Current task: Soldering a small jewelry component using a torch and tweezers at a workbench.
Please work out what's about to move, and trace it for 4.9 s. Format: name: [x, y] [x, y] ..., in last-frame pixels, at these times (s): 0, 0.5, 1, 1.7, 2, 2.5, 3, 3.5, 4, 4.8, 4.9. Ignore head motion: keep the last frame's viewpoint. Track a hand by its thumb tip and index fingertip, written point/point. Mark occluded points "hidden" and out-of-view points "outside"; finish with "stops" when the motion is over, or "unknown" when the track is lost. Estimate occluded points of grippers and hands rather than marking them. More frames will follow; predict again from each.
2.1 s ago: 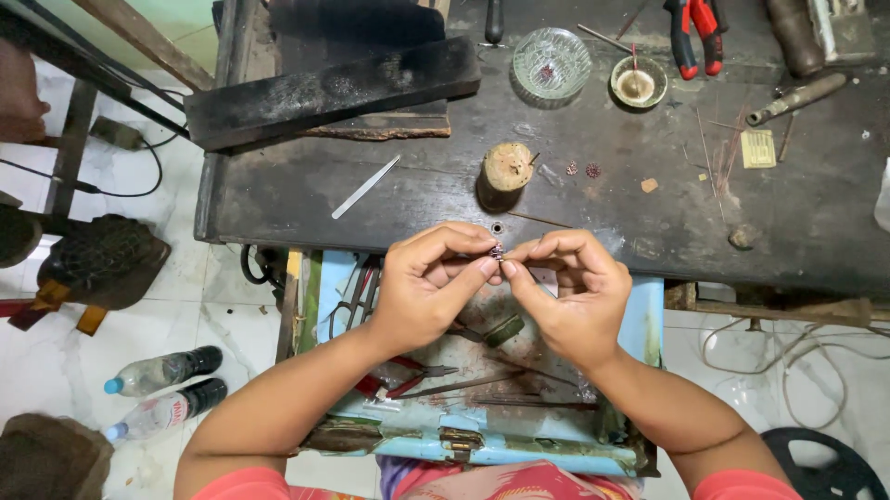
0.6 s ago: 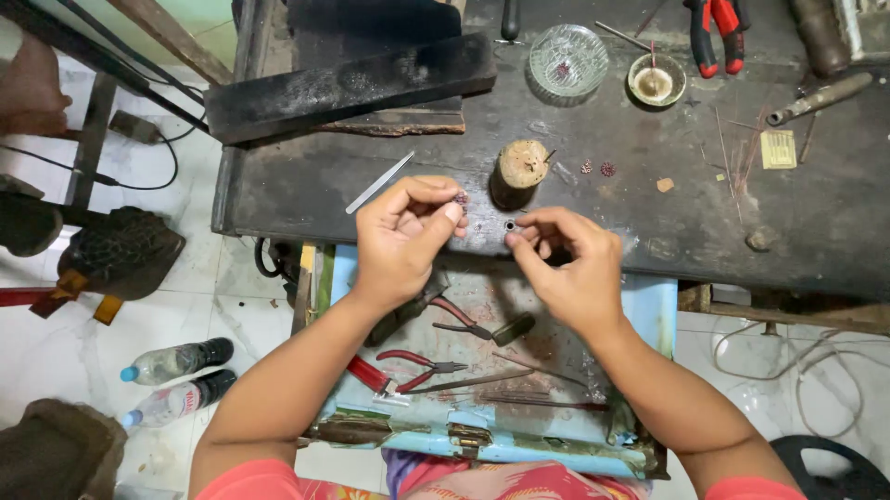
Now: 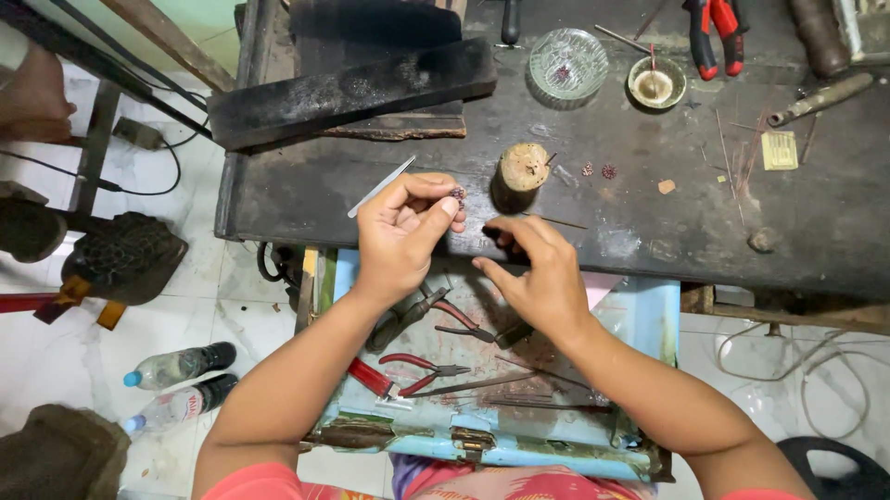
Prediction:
small jewelry piece with dark red stones: [458, 194] [466, 201] [479, 219] [506, 279] stops
left hand: [451, 203]/[447, 193] [460, 208]/[458, 198] [475, 224]/[473, 214] [504, 284]/[501, 273] [504, 285]/[503, 274] stops
right hand: [481, 261]/[484, 225] [480, 260]/[477, 253] [481, 262]/[479, 253] [520, 289]/[524, 294] [518, 292]/[531, 292] [519, 291]/[534, 291] [520, 292]/[534, 289] [517, 295]/[529, 290] [520, 292]/[529, 287] [525, 287]/[533, 278] [523, 287]/[534, 281]

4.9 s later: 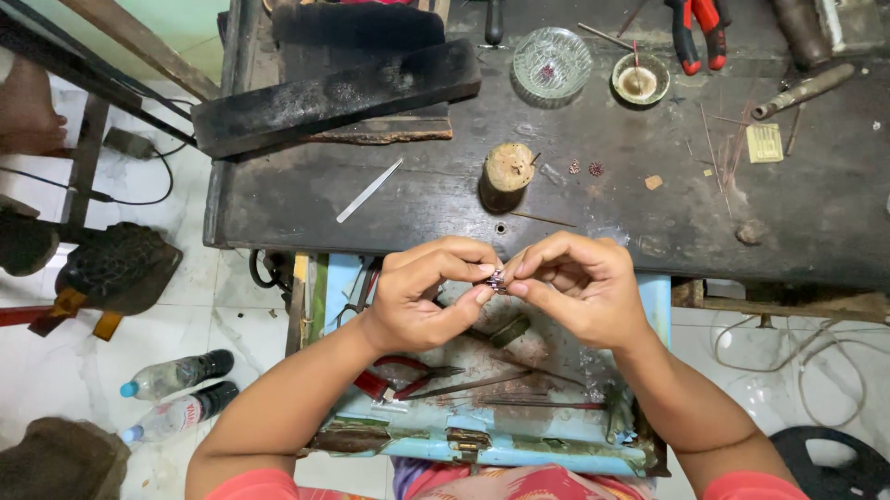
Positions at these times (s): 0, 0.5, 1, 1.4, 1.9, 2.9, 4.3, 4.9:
small jewelry piece with dark red stones: [495, 281] [495, 280] [485, 262] [451, 217] [462, 221] [492, 236] [491, 236] [487, 232]
left hand: [493, 285]/[493, 277] [491, 286]/[492, 278] [478, 266]/[479, 259] [443, 220]/[444, 213] [452, 224]/[454, 215] [484, 238]/[482, 234] stops
right hand: [511, 285]/[522, 278] [510, 286]/[521, 279] [513, 261]/[522, 254] [478, 269]/[473, 248] [481, 258]/[475, 246] [508, 239]/[507, 229] [511, 234]/[523, 236] [497, 241]/[495, 240]

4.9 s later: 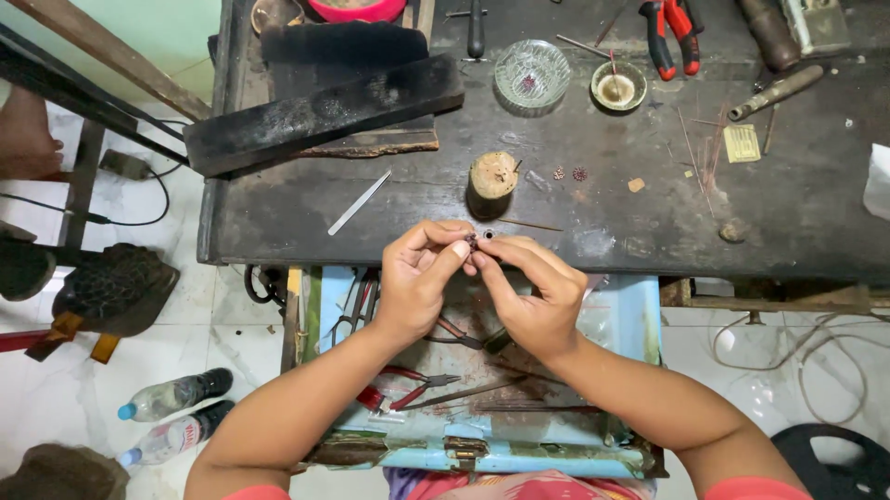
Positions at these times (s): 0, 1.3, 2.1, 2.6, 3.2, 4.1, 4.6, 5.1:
small jewelry piece with dark red stones: [471, 242] [473, 242] [472, 244] [473, 244] [474, 250] [536, 266] [555, 273] [548, 281]
left hand: [464, 245]/[463, 242] [467, 247]/[464, 244] [465, 250]/[464, 245] [468, 250]/[467, 247] [470, 256]/[466, 260] [519, 282]/[509, 271] [537, 288]/[541, 291] [523, 290]/[534, 295]
right hand: [481, 250]/[479, 249] [477, 253]/[478, 254] [478, 254]/[482, 257] [477, 256]/[480, 259] [476, 263]/[480, 266] [525, 265]/[561, 259] [541, 273]/[577, 269] [536, 281]/[567, 281]

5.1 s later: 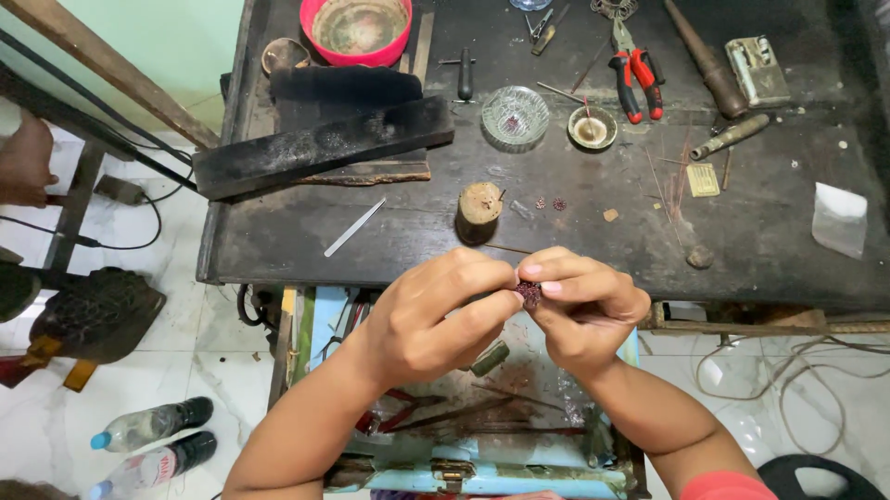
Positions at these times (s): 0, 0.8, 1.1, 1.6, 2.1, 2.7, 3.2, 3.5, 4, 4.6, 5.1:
small jewelry piece with dark red stones: [528, 294] [530, 296] [528, 296] [534, 290] [539, 287] [530, 282] [527, 282] [526, 281] [524, 278] stops
left hand: [505, 299]/[515, 303] [503, 302]/[525, 295] [502, 303]/[527, 294] [516, 301]/[527, 288] [520, 292]/[520, 282] [513, 283]/[516, 291] [512, 286]/[518, 283] [502, 281]/[520, 277] [502, 274]/[521, 273] [508, 276]/[511, 275] [507, 272]/[510, 276]
right hand: [519, 297]/[547, 297] [524, 296]/[541, 302] [524, 296]/[540, 302] [527, 294]/[555, 291] [528, 295]/[566, 288] [520, 291]/[552, 285] [516, 290]/[542, 284] [514, 284]/[538, 283] [515, 274]/[538, 283] [513, 267]/[542, 272] [513, 274]/[539, 280]

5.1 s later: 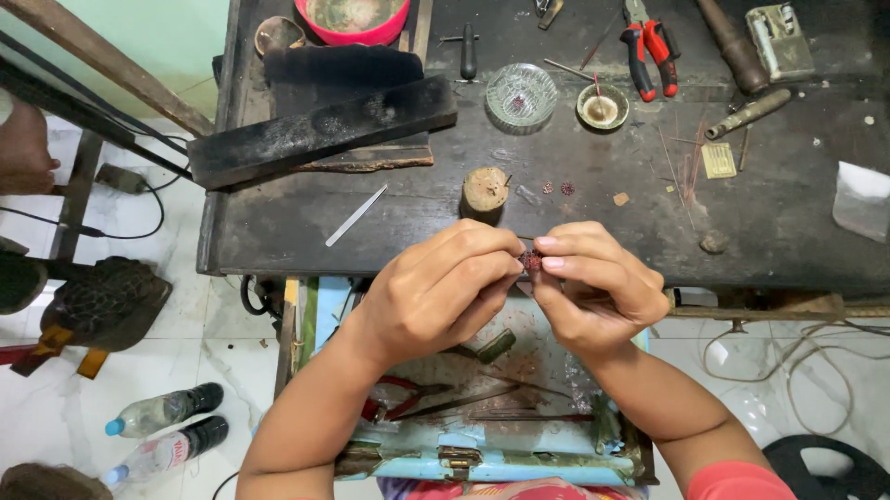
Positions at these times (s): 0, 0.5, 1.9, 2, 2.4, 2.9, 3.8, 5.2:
small jewelry piece with dark red stones: [531, 261] [534, 269] [529, 265] [528, 266] [527, 263] [536, 275] [543, 265] [533, 282]
left hand: [515, 263]/[518, 267] [512, 268]/[523, 266] [507, 266]/[523, 256] [507, 266]/[523, 256] [505, 262]/[526, 255] [523, 280]/[525, 272] [520, 271]/[527, 258] [528, 282]/[527, 269]
right hand: [520, 263]/[548, 268] [525, 269]/[551, 273] [519, 266]/[544, 273] [519, 263]/[543, 272] [520, 262]/[542, 267] [528, 273]/[555, 268] [550, 267]/[570, 264] [543, 277]/[550, 278]

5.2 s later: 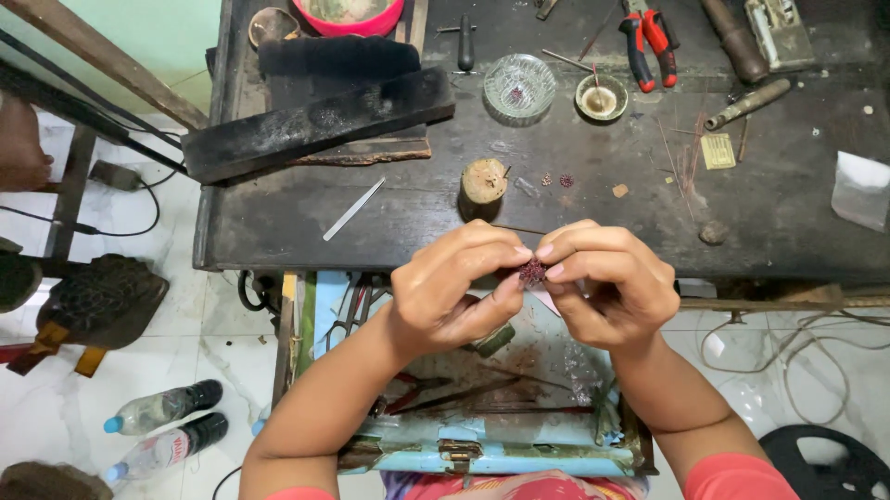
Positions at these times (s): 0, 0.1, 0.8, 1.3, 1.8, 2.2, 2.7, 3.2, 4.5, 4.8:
small jewelry piece with dark red stones: [533, 272] [532, 274] [531, 272] [530, 267] [531, 269] [530, 262] [513, 227] [501, 220] [483, 215] [487, 215]
left hand: [527, 273]/[526, 259] [526, 273]/[526, 260] [525, 272]/[524, 259] [527, 270]/[524, 258] [520, 271]/[523, 256] [517, 261]/[517, 251] [497, 229]/[495, 219] [493, 220]/[493, 202] [494, 227]/[506, 201] [495, 223]/[506, 201]
right hand: [542, 267]/[549, 269] [542, 267]/[548, 270] [544, 261]/[549, 269] [543, 252]/[546, 269] [546, 263]/[564, 270] [548, 261]/[571, 263] [539, 238]/[579, 220] [527, 231]/[561, 223] [527, 243]/[555, 226] [529, 243]/[554, 225]

